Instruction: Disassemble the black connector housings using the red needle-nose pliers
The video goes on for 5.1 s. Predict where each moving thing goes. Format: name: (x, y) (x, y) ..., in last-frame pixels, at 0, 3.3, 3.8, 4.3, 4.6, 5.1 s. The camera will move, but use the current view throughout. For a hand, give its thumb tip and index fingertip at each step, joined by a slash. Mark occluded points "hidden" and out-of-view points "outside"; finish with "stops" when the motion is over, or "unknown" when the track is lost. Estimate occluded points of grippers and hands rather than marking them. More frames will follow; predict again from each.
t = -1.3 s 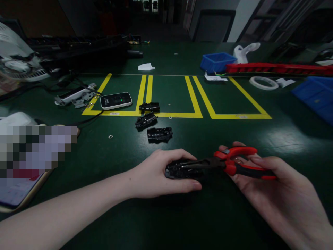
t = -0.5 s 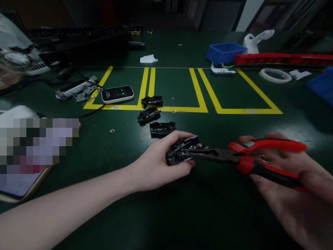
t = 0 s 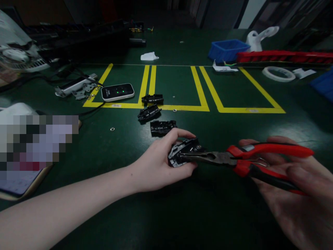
red needle-nose pliers: (241, 162) (249, 168) (246, 167) (241, 168) (238, 167) (238, 166)
black connector housing: (184, 152) (185, 166) (185, 167) stops
left hand: (198, 167)/(197, 140) (201, 187)/(206, 157) (206, 190)/(208, 160) (208, 194)/(211, 163) (207, 188)/(209, 161) (209, 196)/(211, 165)
right hand: (282, 159)/(268, 141) (297, 156)/(271, 139) (274, 158)/(264, 145) (265, 156)/(254, 141) (258, 156)/(250, 142) (258, 157)/(248, 143)

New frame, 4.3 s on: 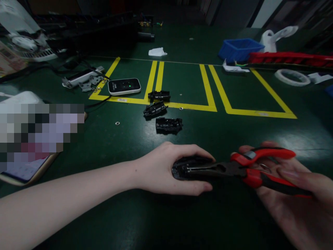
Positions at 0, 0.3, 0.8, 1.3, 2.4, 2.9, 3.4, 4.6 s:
left hand: (214, 195)/(218, 165) (214, 189)/(216, 162) (215, 197)/(218, 166) (216, 202)/(219, 170) (213, 196)/(218, 161) (213, 195)/(218, 161) (212, 195)/(217, 164) (214, 198)/(218, 168)
right hand: (278, 161)/(265, 145) (270, 161)/(260, 145) (270, 161)/(258, 146) (277, 163)/(261, 147) (284, 164)/(267, 148) (279, 160)/(261, 146) (274, 167)/(264, 148) (273, 161)/(262, 145)

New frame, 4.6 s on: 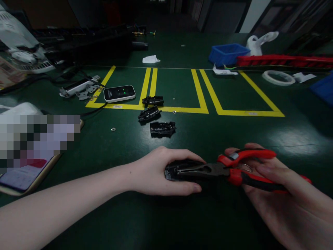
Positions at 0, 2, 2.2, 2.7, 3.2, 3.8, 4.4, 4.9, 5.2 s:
red needle-nose pliers: (232, 172) (237, 172) (237, 172) (236, 171) (239, 171) stops
left hand: (203, 196)/(208, 167) (206, 195)/(202, 163) (207, 196)/(203, 164) (204, 198)/(204, 175) (206, 198)/(204, 177) (207, 191)/(202, 169) (206, 194)/(204, 173) stops
right hand: (254, 158)/(247, 143) (263, 159)/(250, 143) unknown

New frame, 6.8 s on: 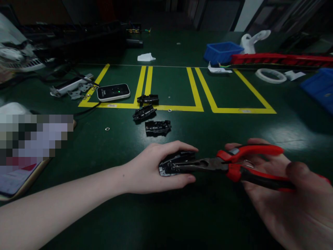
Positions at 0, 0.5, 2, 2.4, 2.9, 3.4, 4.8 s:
red needle-nose pliers: (232, 167) (238, 176) (238, 169) (242, 175) (232, 165) (243, 175) (234, 170)
left hand: (196, 182)/(199, 153) (194, 182)/(199, 158) (197, 186)/(198, 162) (197, 187)/(198, 165) (199, 189)/(199, 161) (198, 187)/(199, 166) (199, 192)/(199, 166)
right hand: (285, 153)/(252, 141) (308, 194)/(283, 148) (312, 167)/(261, 143) (302, 187)/(277, 145) (293, 150)/(251, 140) (319, 193)/(282, 144) (263, 154)/(247, 141)

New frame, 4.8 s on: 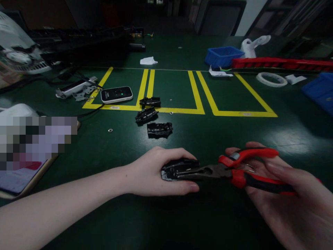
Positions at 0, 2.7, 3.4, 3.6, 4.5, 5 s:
left hand: (200, 194)/(200, 168) (200, 200)/(201, 173) stops

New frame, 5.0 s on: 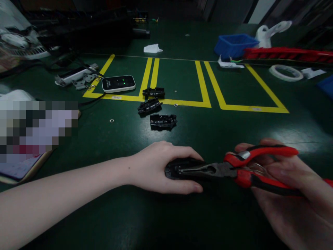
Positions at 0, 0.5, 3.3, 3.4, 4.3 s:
left hand: (204, 196)/(206, 170) (205, 194)/(207, 167) (206, 199)/(211, 170) (206, 198)/(211, 170) (209, 197)/(215, 173)

